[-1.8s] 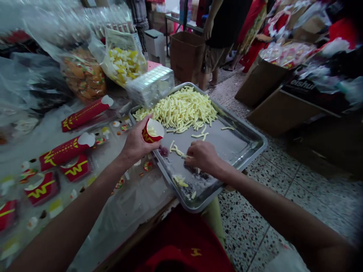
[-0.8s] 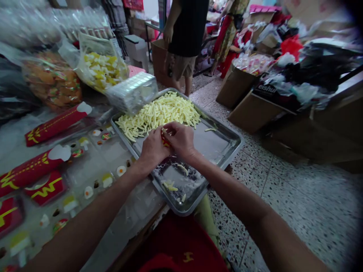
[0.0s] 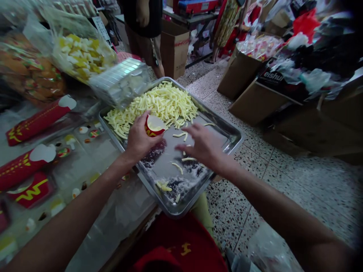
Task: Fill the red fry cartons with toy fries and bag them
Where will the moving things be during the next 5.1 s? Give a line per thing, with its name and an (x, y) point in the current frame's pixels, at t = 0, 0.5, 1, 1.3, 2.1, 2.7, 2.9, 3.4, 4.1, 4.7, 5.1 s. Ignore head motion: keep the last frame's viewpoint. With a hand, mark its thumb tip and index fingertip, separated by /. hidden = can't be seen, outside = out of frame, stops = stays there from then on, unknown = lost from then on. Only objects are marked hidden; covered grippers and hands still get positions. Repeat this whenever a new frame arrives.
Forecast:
red fry carton: (154, 126) (160, 135) (167, 146) (163, 142) (83, 168) (83, 167) (83, 167) (82, 167) (73, 167) stops
red fry carton: hidden hidden hidden hidden hidden hidden hidden hidden (22, 143) (142, 136) (165, 145)
shorter stack of red fry cartons: (24, 167) (24, 167) (24, 167) (24, 167) (24, 167) (24, 167) (24, 167) (24, 167) outside (18, 164) (18, 164)
left hand: (163, 134)/(152, 111) (166, 143)/(158, 120) (168, 154)/(167, 132) (167, 150)/(160, 131) (57, 193)/(29, 172) unknown
right hand: (175, 146)/(179, 132) (189, 153)/(187, 152) (182, 139)/(183, 139) (162, 142)/(158, 146) (72, 166)/(67, 173) unknown

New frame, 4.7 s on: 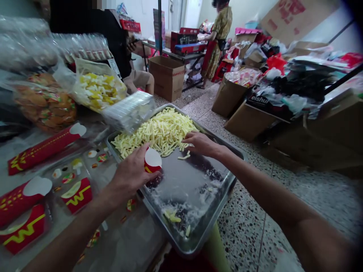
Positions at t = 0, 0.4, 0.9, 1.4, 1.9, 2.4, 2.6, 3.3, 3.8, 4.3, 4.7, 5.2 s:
red fry carton: (152, 161) (173, 169) (177, 172) (177, 170) (137, 162) (134, 162) (149, 163) (168, 171) (176, 177) (170, 171) (152, 168) (148, 175)
bunch of yellow toy fries: hidden hidden hidden hidden (175, 158) (175, 158) (186, 153) (182, 157) (176, 163) (168, 171) hidden hidden
left hand: (158, 170)/(151, 145) (176, 180)/(171, 154) (181, 183)/(174, 161) (183, 177)/(181, 159) (152, 170)/(138, 148) (150, 168)/(133, 147) (160, 172)/(149, 148) (174, 180)/(168, 154) (175, 182)/(174, 170) (178, 179)/(173, 161) (164, 177)/(155, 155) (160, 183)/(150, 159)
right hand: (187, 147)/(183, 146) (188, 147)/(186, 145) (197, 153)/(195, 152) (180, 175)/(179, 176) (180, 152)/(172, 149) (195, 155)/(190, 146) (191, 165)/(185, 148) (186, 162)/(189, 160) (179, 178)/(180, 181) (180, 164)/(176, 159) (189, 150)/(188, 149) (177, 162)/(177, 164)

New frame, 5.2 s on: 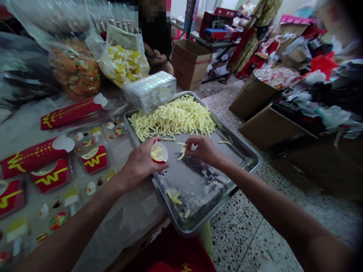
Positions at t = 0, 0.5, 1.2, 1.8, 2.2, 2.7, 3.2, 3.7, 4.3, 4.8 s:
red fry carton: (159, 154) (171, 149) (141, 149) (124, 147) (125, 149) (123, 145) stops
red fry carton: hidden hidden hidden hidden hidden hidden (97, 137) (149, 137) (169, 143) (175, 163)
shorter stack of red fry cartons: (37, 156) (37, 156) (37, 156) (37, 156) (37, 156) (61, 149) (42, 153) stops
left hand: (169, 164)/(163, 140) (171, 157)/(170, 140) (152, 153)/(143, 137) (121, 165)/(116, 140) (120, 164)/(118, 144) (58, 158)/(53, 141) unknown
right hand: (188, 150)/(187, 151) (180, 148)/(177, 146) (145, 154)/(144, 158) (126, 140)/(124, 141) (125, 146)/(119, 145) (45, 147)/(61, 149) (106, 138)/(110, 139) (192, 134)/(189, 126) (193, 160)/(189, 153) (187, 155)/(186, 154)

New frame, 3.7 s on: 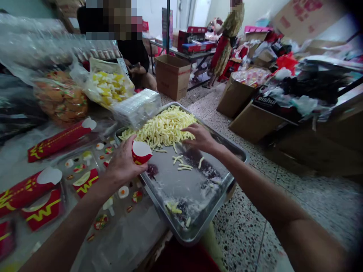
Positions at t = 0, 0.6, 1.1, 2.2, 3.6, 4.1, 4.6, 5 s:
red fry carton: (141, 153) (161, 155) (170, 174) (176, 166) (177, 165) (184, 172) (191, 169) (185, 165)
left hand: (148, 162)/(138, 136) (163, 164)/(157, 140) (169, 182)/(169, 161) (181, 175)/(178, 153) (183, 175)/(179, 150) (190, 183)/(182, 160) (190, 178)/(189, 159) (189, 172)/(187, 151)
right hand: (182, 144)/(179, 136) (186, 168)/(182, 162) (180, 164)/(180, 163) (180, 165)/(176, 163) (196, 149)/(192, 147) (213, 164)/(211, 165) (200, 167)/(198, 168) (191, 163)/(189, 160)

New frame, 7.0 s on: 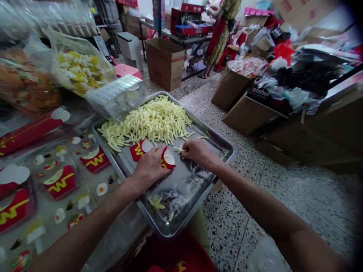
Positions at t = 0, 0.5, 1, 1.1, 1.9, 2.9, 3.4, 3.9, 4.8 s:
red fry carton: (167, 159) (160, 158) (70, 182) (63, 184) hidden hidden hidden hidden hidden
shorter stack of red fry cartons: (11, 179) (11, 179) (11, 179) (11, 179) (11, 179) (11, 179) (11, 179) outside (10, 196)
left hand: (170, 169)/(166, 147) (166, 165)/(159, 143) (44, 232)/(0, 208) outside unknown
right hand: (184, 152)/(184, 153) (162, 161)/(161, 167) (63, 193)/(71, 181) (49, 199)/(62, 185) unknown

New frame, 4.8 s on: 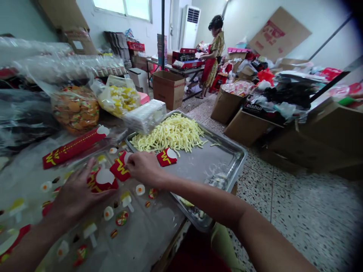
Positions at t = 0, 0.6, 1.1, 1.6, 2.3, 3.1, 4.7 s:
red fry carton: (121, 166) (154, 165) (165, 166) (183, 177) (193, 176) (203, 182) (197, 173)
shorter stack of red fry cartons: (94, 184) (104, 184) stops
bunch of yellow toy fries: hidden hidden (204, 158) (204, 158) (204, 160) (204, 171) (199, 171)
left hand: (119, 185)/(102, 158) (159, 172)/(153, 147) (179, 169)/(164, 150) (187, 182)/(182, 158) (195, 184)/(193, 159) (217, 194)/(210, 168) (202, 180)/(201, 160)
right hand: (124, 166)/(126, 169) (196, 147)/(190, 142) (205, 145)/(200, 142) (211, 162)/(208, 163) (210, 161)/(208, 164) (205, 179)/(207, 185) (200, 168)/(198, 170)

